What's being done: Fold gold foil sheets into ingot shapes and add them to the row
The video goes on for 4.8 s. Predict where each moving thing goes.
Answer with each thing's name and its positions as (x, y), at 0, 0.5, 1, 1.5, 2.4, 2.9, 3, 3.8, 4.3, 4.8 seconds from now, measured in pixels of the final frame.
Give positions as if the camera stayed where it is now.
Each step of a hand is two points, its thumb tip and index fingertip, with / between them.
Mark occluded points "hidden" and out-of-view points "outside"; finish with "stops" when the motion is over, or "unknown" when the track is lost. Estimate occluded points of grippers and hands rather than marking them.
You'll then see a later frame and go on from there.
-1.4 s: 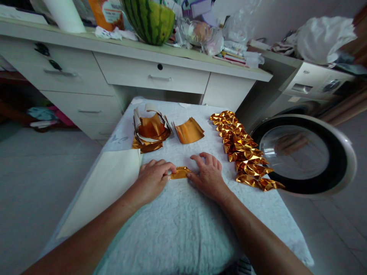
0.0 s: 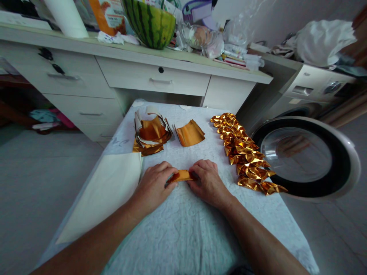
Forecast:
gold foil piece: (182, 176) (182, 173) (184, 177) (184, 177) (186, 179) (187, 179) (187, 179) (186, 181) (187, 183) (188, 185)
left hand: (175, 181)/(178, 176) (175, 174)/(181, 174) (171, 172)/(177, 170) (172, 171)/(178, 169) (177, 175)/(178, 175) (176, 179)/(178, 178) (177, 180)/(178, 179) (179, 180)/(176, 182) (180, 185)/(178, 184) (181, 190)/(179, 189)
right hand: (190, 180)/(189, 176) (191, 178)/(188, 177) (192, 181)/(188, 173) (193, 183)/(188, 175) (199, 187)/(198, 179) (199, 184)/(197, 179) (199, 184)/(196, 179) (198, 182)/(197, 182) stops

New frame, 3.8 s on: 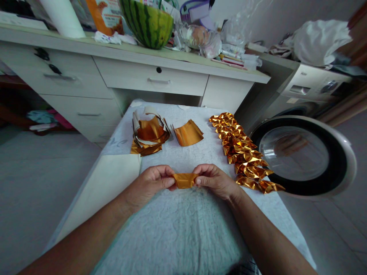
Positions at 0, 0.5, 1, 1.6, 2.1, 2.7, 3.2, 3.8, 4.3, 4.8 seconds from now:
left hand: (177, 180)/(175, 181) (178, 184)/(176, 184) (179, 189)/(177, 189) (171, 179)/(178, 182) (176, 177)/(176, 174) (172, 173)/(175, 174) (173, 177)/(176, 178) stops
right hand: (196, 182)/(195, 181) (195, 182)/(194, 181) (195, 182)/(195, 182) (195, 174)/(193, 172) (193, 174)/(193, 172) (188, 176)/(187, 177) (190, 174)/(188, 177) (190, 175)/(188, 177) (186, 179)/(184, 182) (188, 178)/(186, 180)

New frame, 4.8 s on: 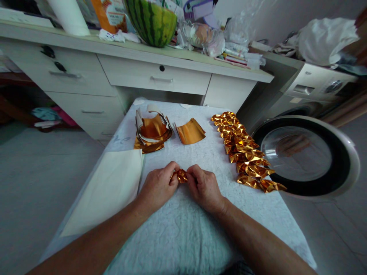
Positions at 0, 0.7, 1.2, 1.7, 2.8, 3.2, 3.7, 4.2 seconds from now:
gold foil piece: (181, 176) (182, 176) (184, 169) (208, 151) hidden hidden hidden hidden
left hand: (174, 175)/(178, 174) (175, 175)/(179, 174) (176, 170)/(179, 168) (181, 172)/(181, 163) (179, 176)/(182, 167) (179, 177)/(183, 171) (178, 177)/(183, 174) (178, 177)/(183, 175)
right hand: (190, 175)/(188, 178) (190, 174)/(187, 175) (195, 171)/(194, 172) (221, 152)/(220, 154) (234, 139)/(231, 139) (203, 140)/(204, 134) (205, 137)/(204, 140) (207, 135)/(203, 140)

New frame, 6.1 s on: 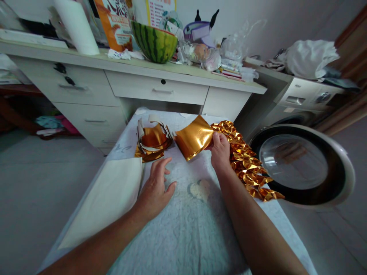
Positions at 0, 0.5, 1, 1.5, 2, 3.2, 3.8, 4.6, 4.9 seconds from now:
gold foil sheet: (194, 137) (193, 138) (194, 136) (189, 154) (183, 176) (185, 178) (182, 182) stops
left hand: (172, 181)/(172, 160) (172, 184)/(175, 163) (173, 184)/(176, 165) (175, 179)/(168, 158) (176, 180)/(175, 175) (179, 193)/(180, 187) (174, 182)/(173, 185) (174, 180)/(171, 182) (175, 180)/(169, 182)
right hand: (216, 131)/(213, 138) (209, 135)/(209, 137) (210, 133)/(210, 135) (212, 144)/(213, 146) (201, 158)/(202, 158) (197, 180)/(197, 184) (192, 180)/(194, 181) (191, 173)/(194, 175) (191, 172)/(195, 175)

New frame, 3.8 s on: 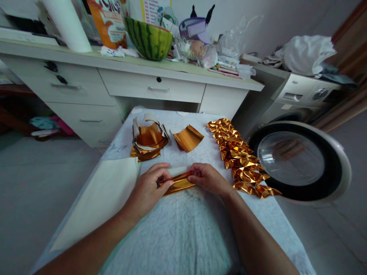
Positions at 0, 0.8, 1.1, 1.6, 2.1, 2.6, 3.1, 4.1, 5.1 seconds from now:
left hand: (170, 181)/(169, 184) (170, 178)/(167, 181) (171, 179)/(165, 181) (170, 177)/(164, 180) (170, 177)/(164, 181) (169, 178)/(164, 179) (170, 178)/(164, 179) (166, 178)/(172, 178) (182, 203)/(184, 188)
right hand: (188, 179)/(191, 179) (187, 171)/(190, 173) (187, 170)/(191, 173) (188, 169)/(192, 174) (188, 168)/(191, 176) (188, 168)/(191, 176) (188, 168)/(190, 176) stops

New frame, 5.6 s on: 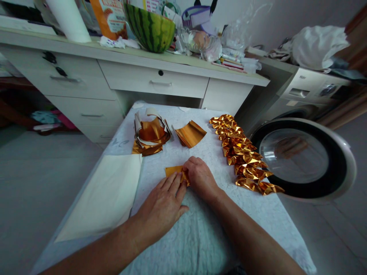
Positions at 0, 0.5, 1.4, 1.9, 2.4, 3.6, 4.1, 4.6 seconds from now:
left hand: (186, 206)/(186, 183) (175, 206)/(172, 192) (173, 206)/(169, 193) (175, 194)/(174, 194) (178, 187)/(180, 188) (174, 178)/(171, 182) stops
right hand: (186, 171)/(184, 174) (175, 182)/(184, 172) (196, 182)/(193, 161) (199, 182)/(197, 172) (190, 183)/(190, 183) (194, 175)/(195, 178) stops

